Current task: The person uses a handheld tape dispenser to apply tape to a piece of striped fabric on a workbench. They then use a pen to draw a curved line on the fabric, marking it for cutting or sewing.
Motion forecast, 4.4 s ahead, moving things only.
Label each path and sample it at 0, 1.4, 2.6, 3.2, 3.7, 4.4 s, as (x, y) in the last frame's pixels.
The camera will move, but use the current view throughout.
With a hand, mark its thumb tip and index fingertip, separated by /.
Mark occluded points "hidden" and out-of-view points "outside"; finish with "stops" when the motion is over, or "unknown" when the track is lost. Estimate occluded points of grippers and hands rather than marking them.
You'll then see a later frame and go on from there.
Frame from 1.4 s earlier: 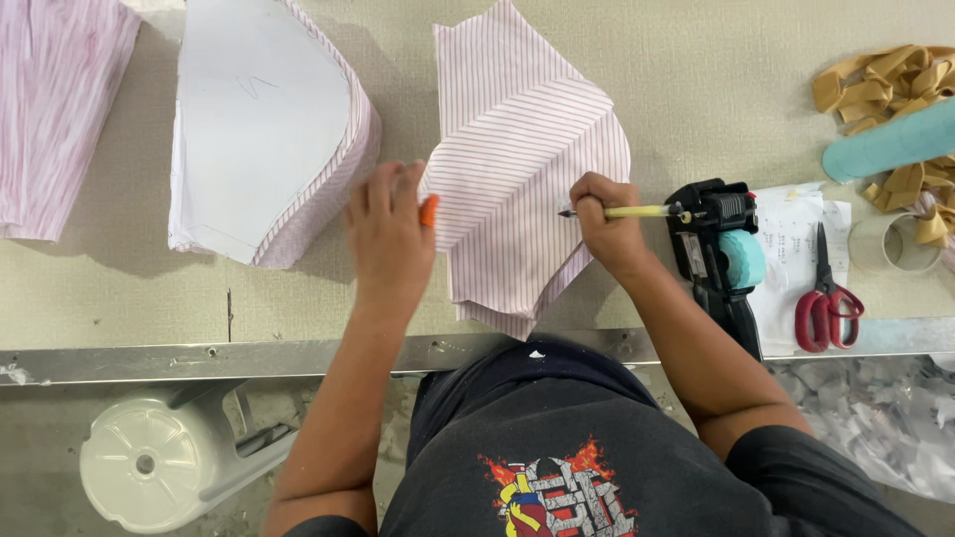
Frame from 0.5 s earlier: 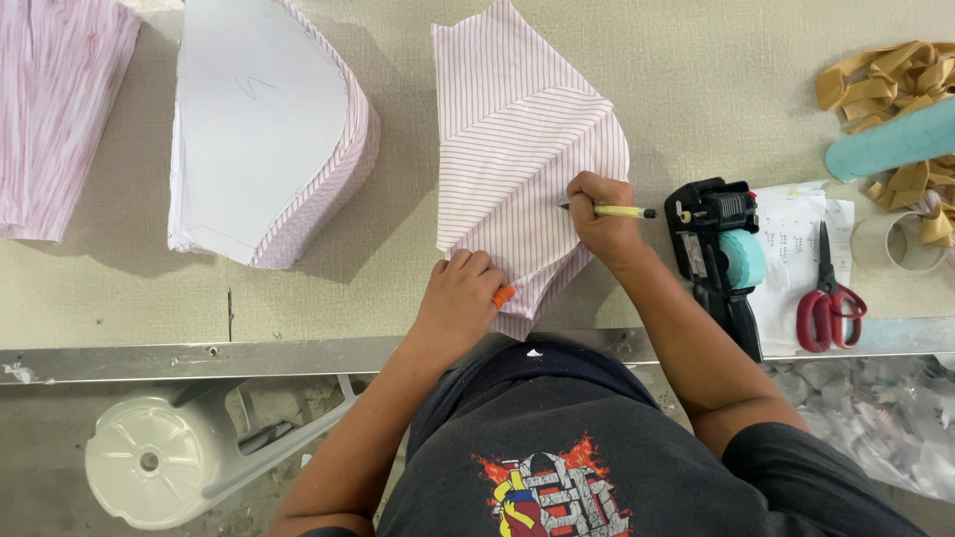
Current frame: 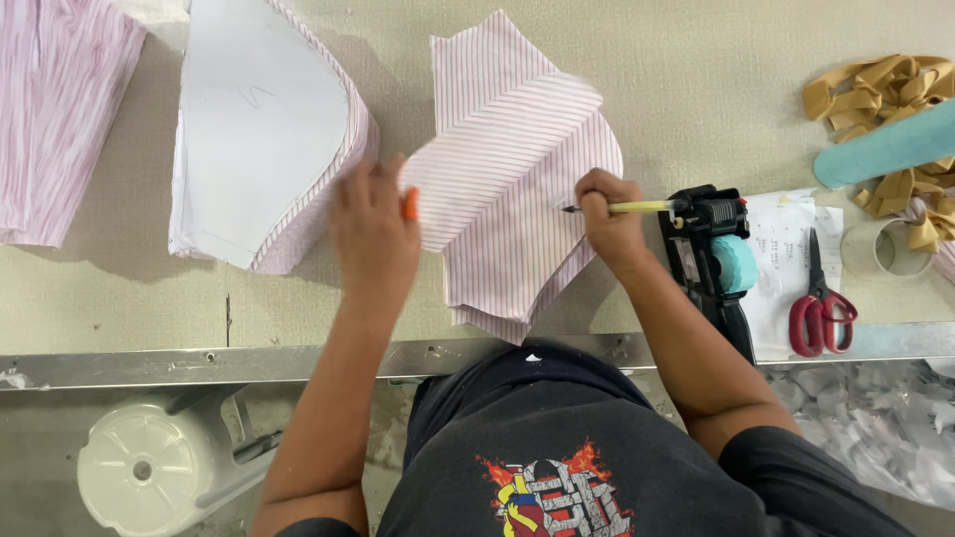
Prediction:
yellow pen with black tip: (624, 207) (610, 205) (633, 198) (603, 205) (643, 187) (604, 204)
left hand: (421, 195)/(409, 170) (422, 201)/(415, 184) (424, 213)/(428, 206) (514, 298)/(492, 293) (489, 290)/(492, 283) (516, 304)/(498, 298)
right hand: (591, 200)/(576, 204) (582, 193)/(567, 198) (602, 187)/(585, 192) (580, 192)/(566, 200) (603, 181)/(591, 187) (577, 193)/(562, 202)

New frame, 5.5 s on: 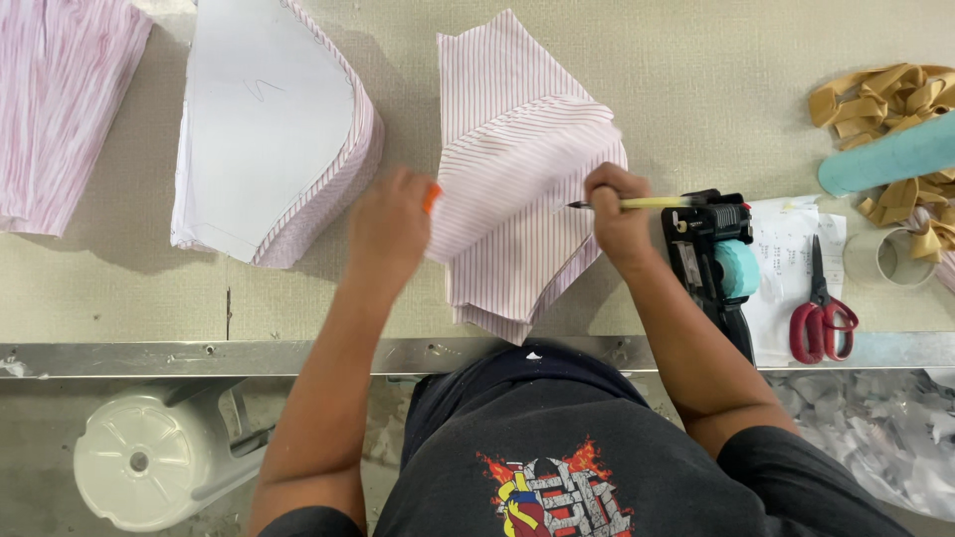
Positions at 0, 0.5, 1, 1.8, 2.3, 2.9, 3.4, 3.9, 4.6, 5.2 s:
yellow pen with black tip: (633, 203) (605, 207) (612, 205) (602, 211) (622, 199) (605, 210) (600, 214) (645, 209) (599, 222) (660, 205)
left hand: (430, 204)/(431, 199) (513, 303)/(502, 284) (504, 300)/(498, 296) (505, 283)/(494, 272) (504, 298)/(495, 296) (423, 193)/(416, 194) (513, 301)/(489, 288) (459, 258)/(465, 252) (516, 300)/(498, 297) (465, 257)/(469, 252)
right hand: (601, 193)/(587, 199) (577, 198)/(564, 206) (582, 195)/(568, 203) (577, 201)/(562, 208) (590, 194)/(575, 200) (578, 202)/(563, 211) (574, 204)/(559, 211) (606, 198)/(592, 202) (573, 208)/(561, 216) (618, 195)/(605, 200)

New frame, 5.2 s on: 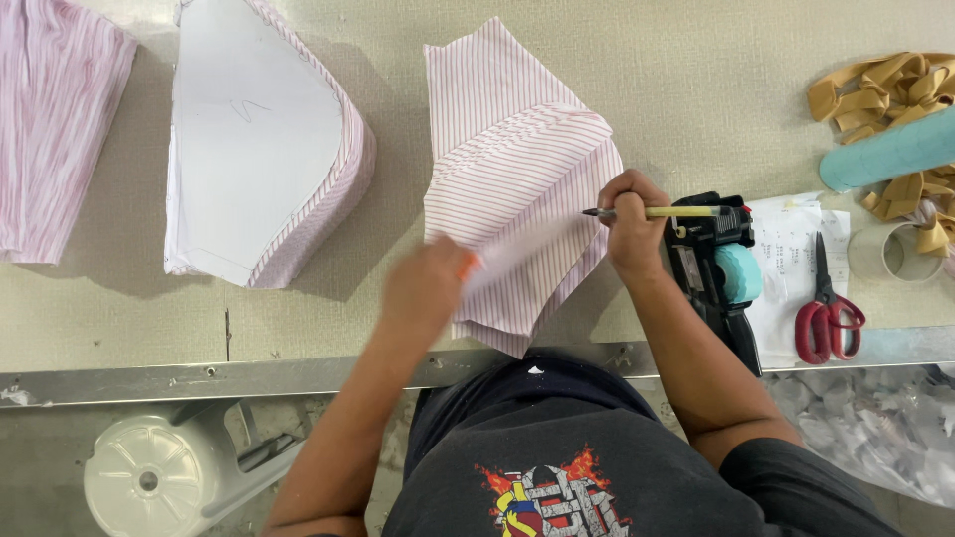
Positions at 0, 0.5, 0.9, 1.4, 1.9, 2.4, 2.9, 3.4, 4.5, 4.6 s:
yellow pen with black tip: (657, 212) (602, 220) (600, 223) (629, 216) (598, 222) (660, 202) (600, 219) (594, 223) stops
left hand: (461, 272)/(464, 267) (516, 310)/(498, 308) (515, 310)/(498, 305) (430, 234)/(430, 214) (519, 310)/(500, 306) (476, 283)/(480, 277) (515, 324)/(497, 302) (506, 310)/(496, 306) (518, 325)/(493, 308) (517, 315)/(493, 309)
right hand: (614, 203)/(601, 208) (577, 208)/(562, 215) (574, 209)/(561, 217) (594, 208)/(581, 212) (572, 208)/(558, 217) (618, 193)/(604, 199) (573, 212)/(558, 218) stops

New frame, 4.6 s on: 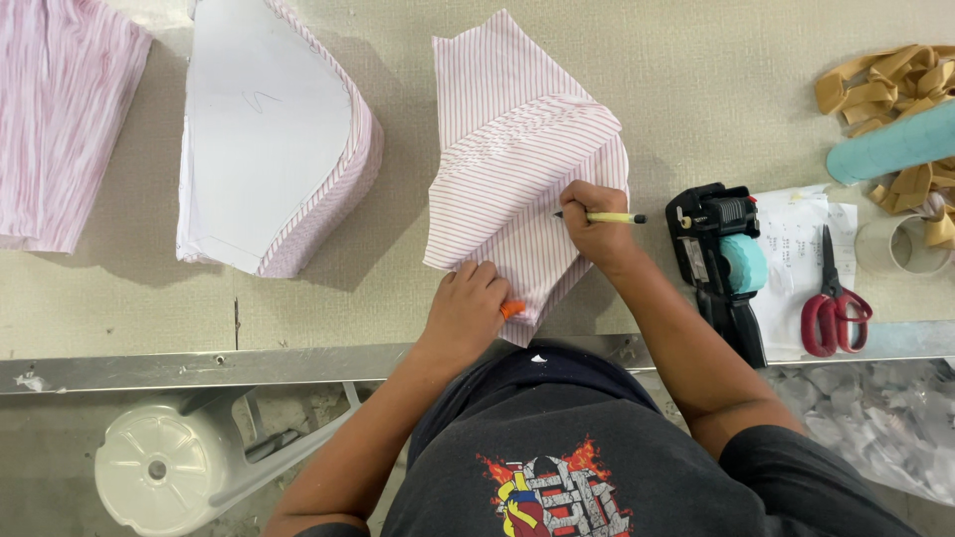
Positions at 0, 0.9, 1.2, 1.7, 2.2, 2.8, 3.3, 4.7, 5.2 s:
yellow pen with black tip: (600, 216) (603, 219) (606, 216) (612, 215) (594, 223) (680, 200) (612, 213) (603, 219) (597, 221)
left hand: (522, 305)/(499, 298) (520, 312)/(499, 293) (512, 301)/(500, 297) (431, 208)/(426, 207) (515, 319)/(497, 302) (447, 234)/(454, 226) (431, 164)/(420, 152) (434, 212)/(431, 184) (520, 301)/(502, 299)
right hand: (577, 203)/(563, 211) (580, 206)/(564, 213) (584, 204)/(570, 211) (583, 208)/(570, 217) (570, 211)/(556, 219) (637, 188)/(626, 193) (584, 204)/(571, 211) (576, 209)/(562, 216) (576, 208)/(561, 214)

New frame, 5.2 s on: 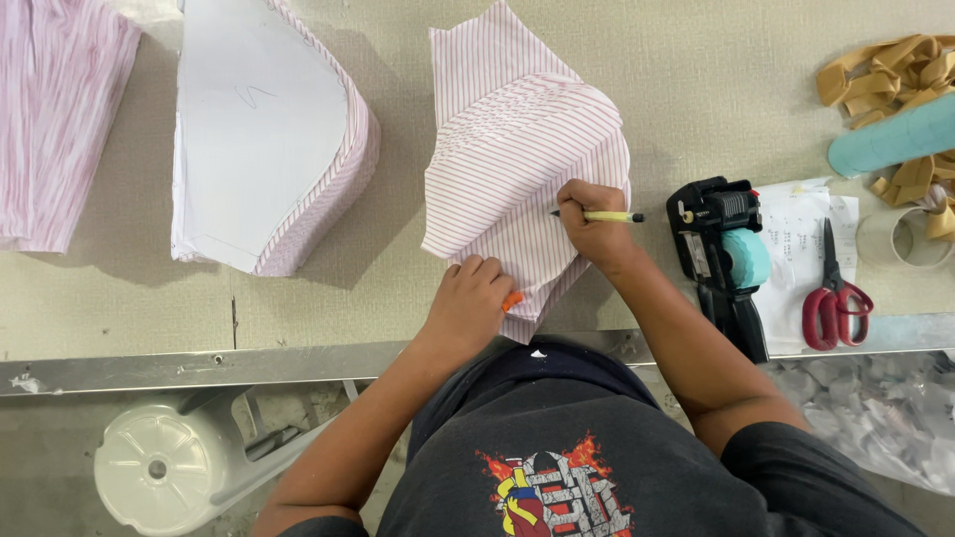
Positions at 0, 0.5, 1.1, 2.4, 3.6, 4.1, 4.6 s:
yellow pen with black tip: (597, 215) (602, 215) (591, 217) (606, 221) (637, 200) (655, 200) (621, 220)
left hand: (520, 296)/(502, 294) (429, 204)/(422, 182) (461, 224)/(462, 207) (409, 204)/(406, 182) (426, 228)/(417, 202) (504, 298)/(499, 293) (432, 213)/(436, 205)
right hand: (576, 202)/(561, 208) (575, 206)/(562, 212) (566, 204)/(554, 209) (580, 208)/(569, 216) (605, 189)/(596, 197) (620, 189)/(611, 194) (591, 207)/(577, 213)

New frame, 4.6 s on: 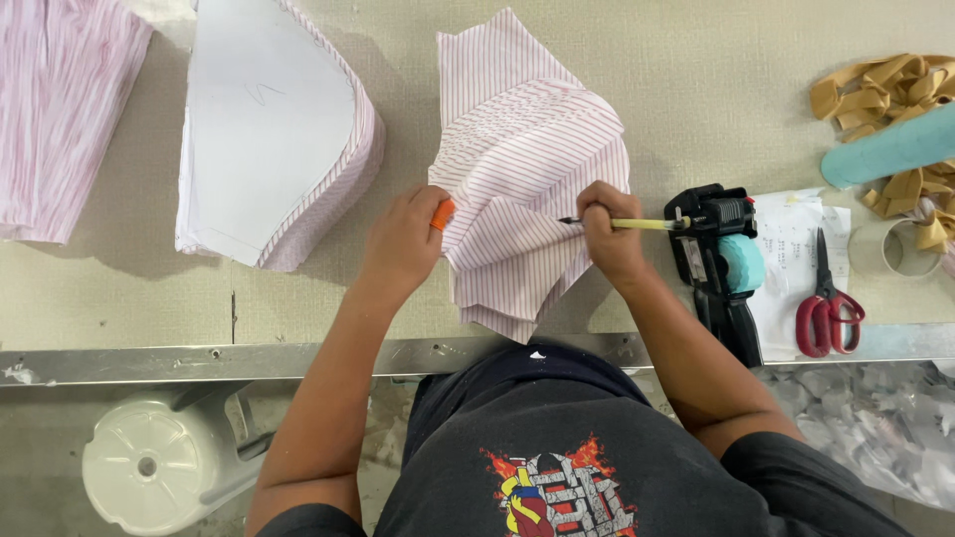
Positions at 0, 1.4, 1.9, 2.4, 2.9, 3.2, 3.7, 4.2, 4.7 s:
yellow pen with black tip: (621, 222) (593, 227) (617, 219) (595, 215) (605, 210) (634, 212) (601, 217) (616, 208) (598, 223)
left hand: (436, 210)/(440, 202) (523, 316)/(529, 303) (422, 182)/(424, 165) (524, 306)/(500, 295) (512, 298)/(503, 292) (434, 205)/(436, 199) (528, 308)/(507, 288) (509, 299)/(504, 294) (437, 197)/(431, 181)
right hand: (592, 209)/(577, 214) (569, 213)/(556, 220) (589, 210)/(577, 216) (574, 201)/(559, 207) (581, 197)/(567, 204) (601, 200)/(587, 205) (579, 202)/(566, 210) (588, 199)/(575, 203) (574, 211)/(559, 217)

